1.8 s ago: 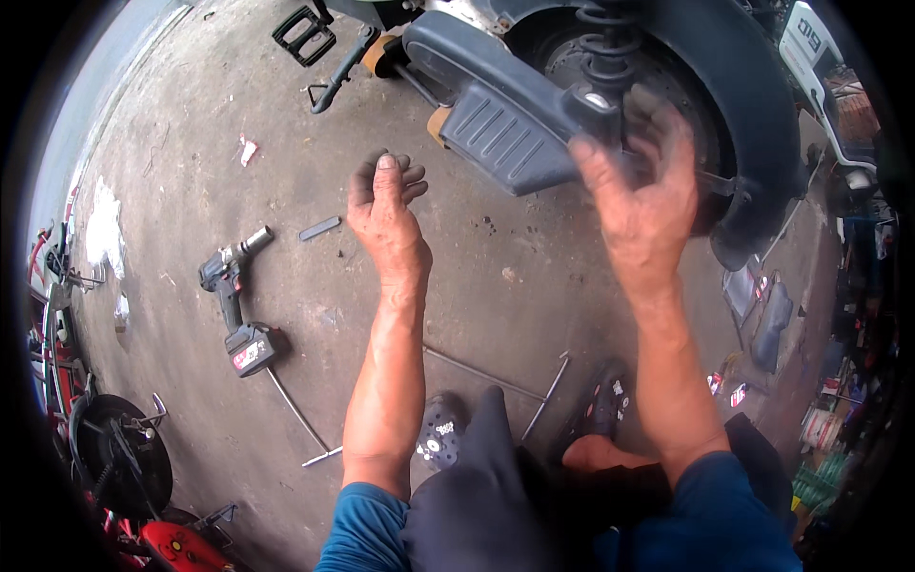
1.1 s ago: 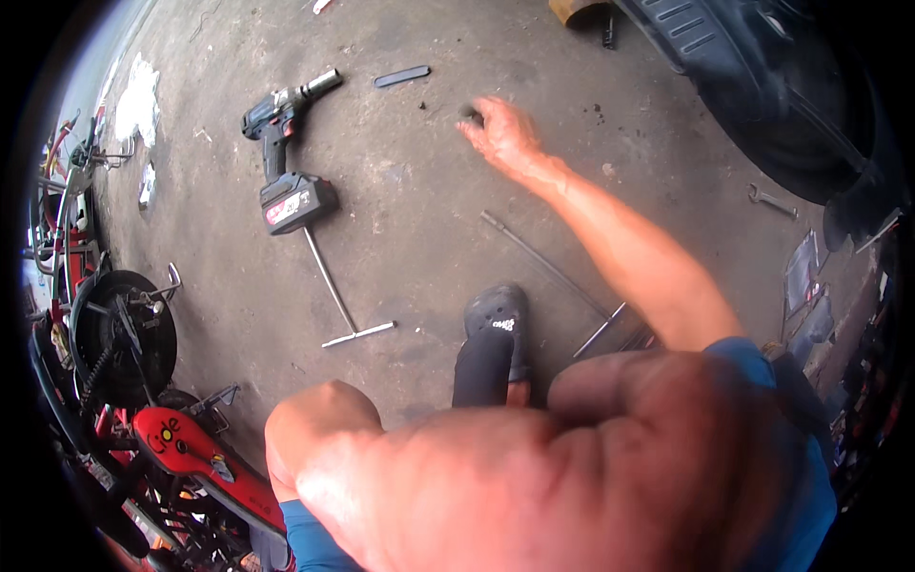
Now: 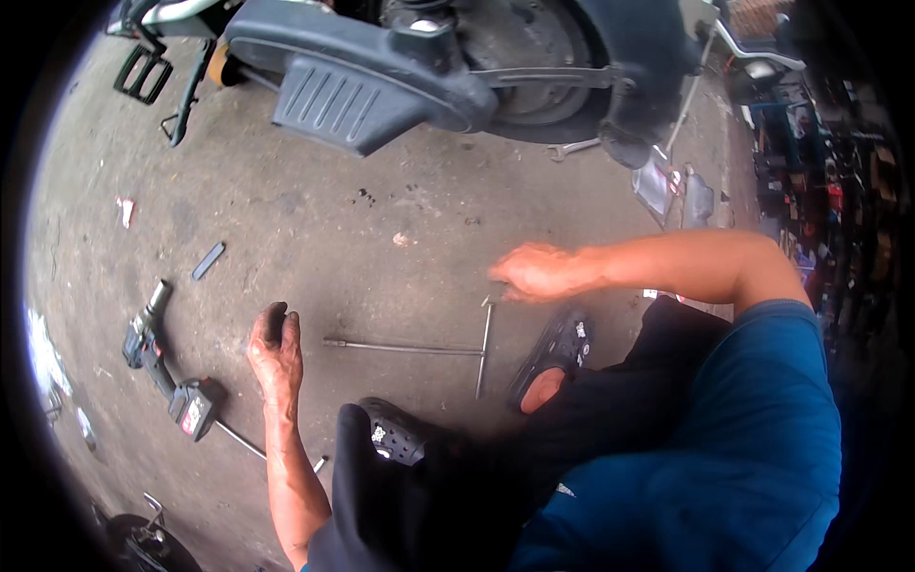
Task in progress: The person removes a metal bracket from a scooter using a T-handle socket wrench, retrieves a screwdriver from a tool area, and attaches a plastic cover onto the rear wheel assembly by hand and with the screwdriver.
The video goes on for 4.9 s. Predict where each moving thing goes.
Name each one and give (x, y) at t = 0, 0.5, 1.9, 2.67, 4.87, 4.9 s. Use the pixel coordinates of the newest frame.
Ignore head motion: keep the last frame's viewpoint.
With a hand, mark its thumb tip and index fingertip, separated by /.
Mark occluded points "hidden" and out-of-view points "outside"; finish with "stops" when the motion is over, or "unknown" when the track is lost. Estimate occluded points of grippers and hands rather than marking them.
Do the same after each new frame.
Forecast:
left hand: (290, 320)/(281, 308) (351, 312)/(352, 293) (520, 277)/(519, 265) (434, 305)/(436, 283) unknown
right hand: (513, 297)/(510, 280) (598, 295)/(601, 288) (596, 255)/(588, 253) (582, 267)/(572, 267) (810, 442)/(805, 427) (810, 446)/(805, 432)

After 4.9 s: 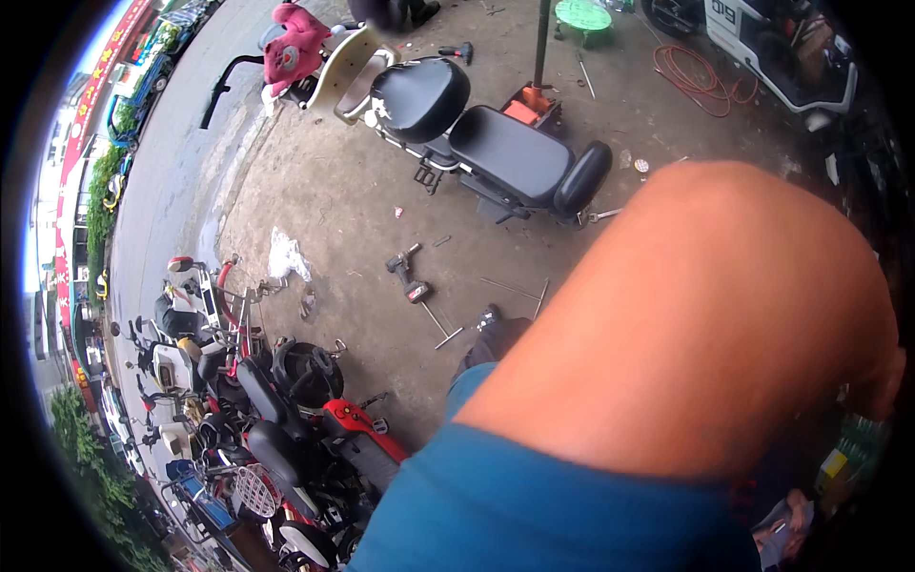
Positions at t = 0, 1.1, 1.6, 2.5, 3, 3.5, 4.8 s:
left hand: (836, 417)/(844, 408) (478, 280)/(477, 273) (603, 185)/(604, 181) (737, 275)/(731, 269) (713, 295)/(706, 283) (746, 263)/(742, 261) (821, 351)/(815, 346)
right hand: (665, 386)/(674, 384) (790, 107)/(783, 107) (649, 425)/(643, 427) (703, 481)/(701, 479) (691, 466)/(690, 465) (729, 448)/(729, 449) (839, 417)/(834, 417)

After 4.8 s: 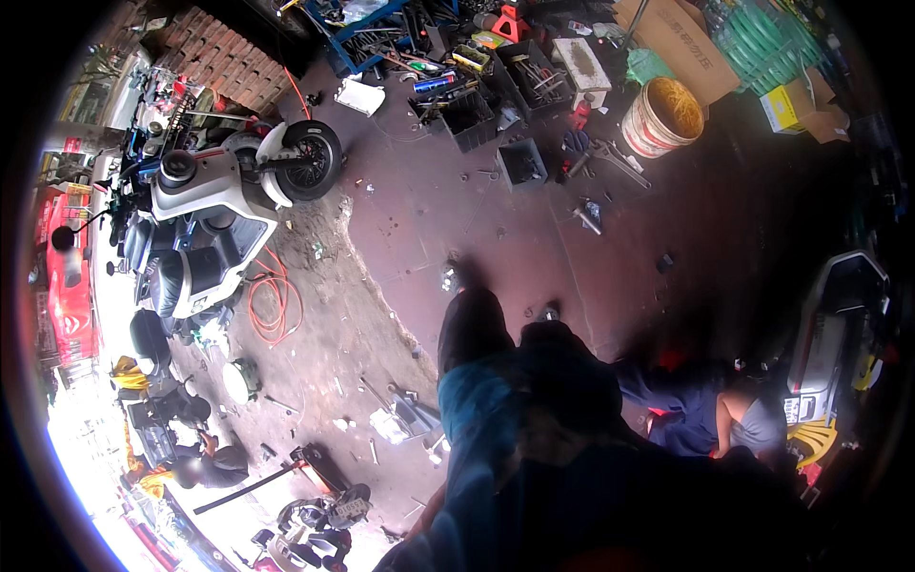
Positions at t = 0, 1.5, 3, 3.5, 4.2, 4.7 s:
left hand: (480, 468)/(476, 461) (411, 310)/(408, 307) (424, 196)/(429, 194) (383, 181)/(394, 173) (388, 208)/(388, 206) (357, 277)/(359, 279)
right hand: (629, 427)/(622, 429) (592, 226)/(586, 237) (580, 174)/(575, 191) (488, 122)/(484, 134) (560, 130)/(552, 127) (601, 239)/(598, 241)

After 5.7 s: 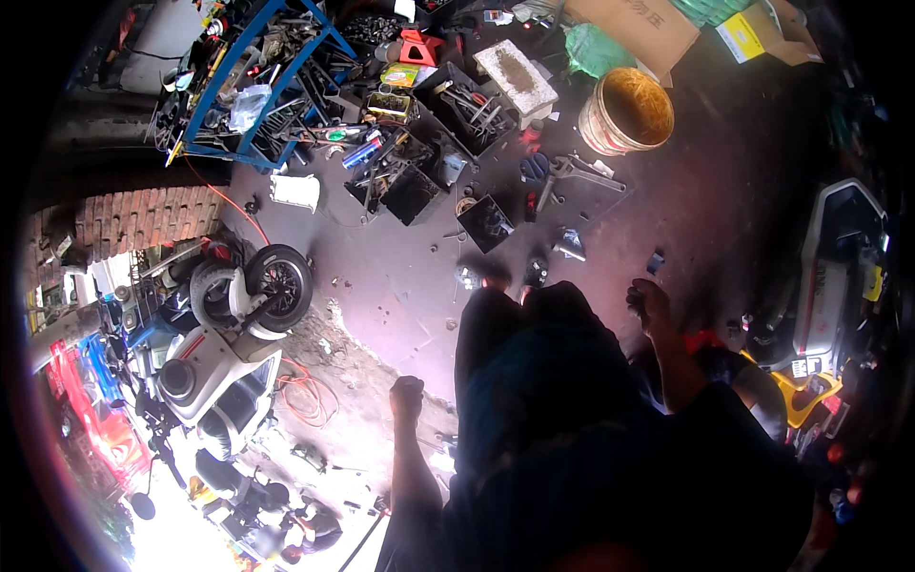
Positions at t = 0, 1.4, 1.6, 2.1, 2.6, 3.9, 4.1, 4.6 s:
red and grey handled screwdriver: hidden (461, 129) (464, 142) (458, 362) (513, 470) (499, 559) (512, 562) outside
left hand: (420, 381)/(419, 380) (468, 366)/(473, 371) (459, 337)/(447, 330) (464, 376)/(448, 377) (547, 440)/(536, 443) (537, 542)/(536, 540) (548, 546)/(546, 542) outside/(578, 563)
right hand: (638, 281)/(637, 282) (473, 132)/(479, 137) (497, 167)/(507, 169) (467, 301)/(471, 302) (479, 511)/(475, 508) (445, 570)/(450, 570) outside outside

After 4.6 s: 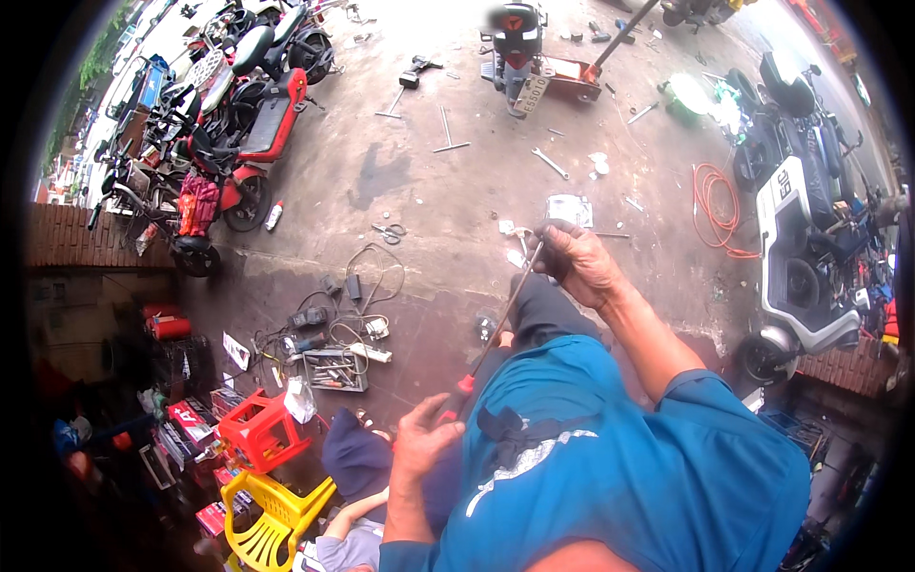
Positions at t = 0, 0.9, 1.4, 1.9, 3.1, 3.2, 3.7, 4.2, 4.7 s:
red and grey handled screwdriver: (486, 347) (372, 84) (391, 51) (421, 80) (459, 102) (459, 102) (455, 99) (453, 98) (443, 102)
left hand: (462, 426)/(448, 397) (329, 120)/(336, 123) (357, 54)/(359, 60) (396, 81)/(400, 89) (434, 104)/(442, 108) (434, 104)/(441, 107) (431, 99)/(438, 103) (429, 98)/(436, 102) (415, 100)/(422, 104)
right hand: (554, 228)/(536, 229) (439, 32)/(433, 39) (459, 37)/(456, 41) (469, 73)/(466, 73) (495, 81)/(496, 83) (496, 80)/(497, 82) (502, 80)/(503, 79) (494, 85)/(492, 92) (497, 72)/(497, 61)

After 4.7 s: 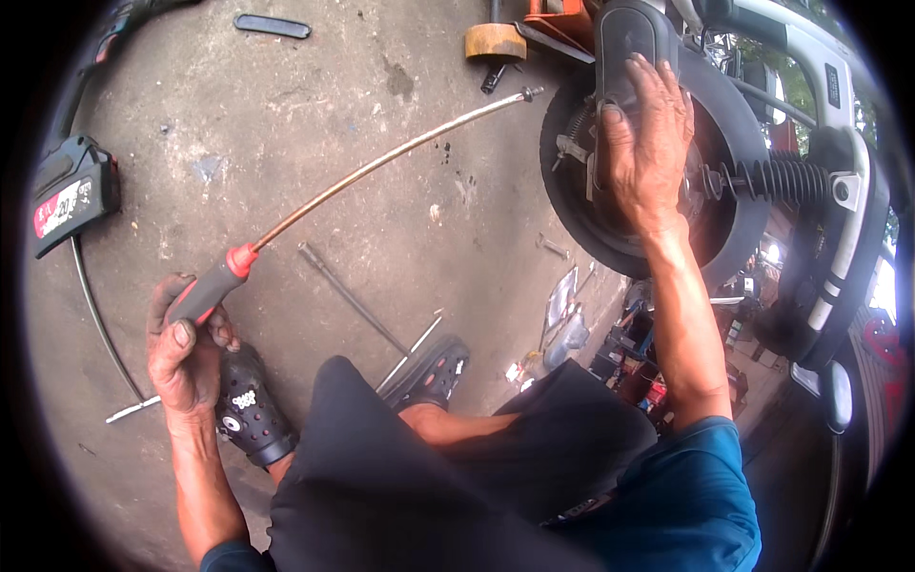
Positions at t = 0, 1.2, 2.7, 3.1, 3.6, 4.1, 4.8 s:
red and grey handled screwdriver: (293, 217) (428, 219) (422, 208) (337, 237) (280, 292) (305, 296) (305, 296)
dark grey ribbed plastic cover: (633, 79) (638, 100) (634, 131) (634, 131) (634, 131) (634, 131) (624, 121)
small metal screw: (533, 93) (609, 151) (616, 148) (558, 158) (488, 204) (430, 244) (430, 244)
left hand: (182, 330)/(191, 272) (306, 290)/(305, 240) (347, 314)/(309, 231) (251, 331)/(233, 269) (218, 356)/(212, 323) (243, 279)/(223, 213) (611, 46)/(570, 48)
right hand: (622, 118)/(648, 74) (617, 169)/(671, 106) (613, 177)/(562, 147) (564, 170)/(541, 150) (398, 227)/(406, 231) (477, 236)/(467, 234) (666, 173)/(700, 171)

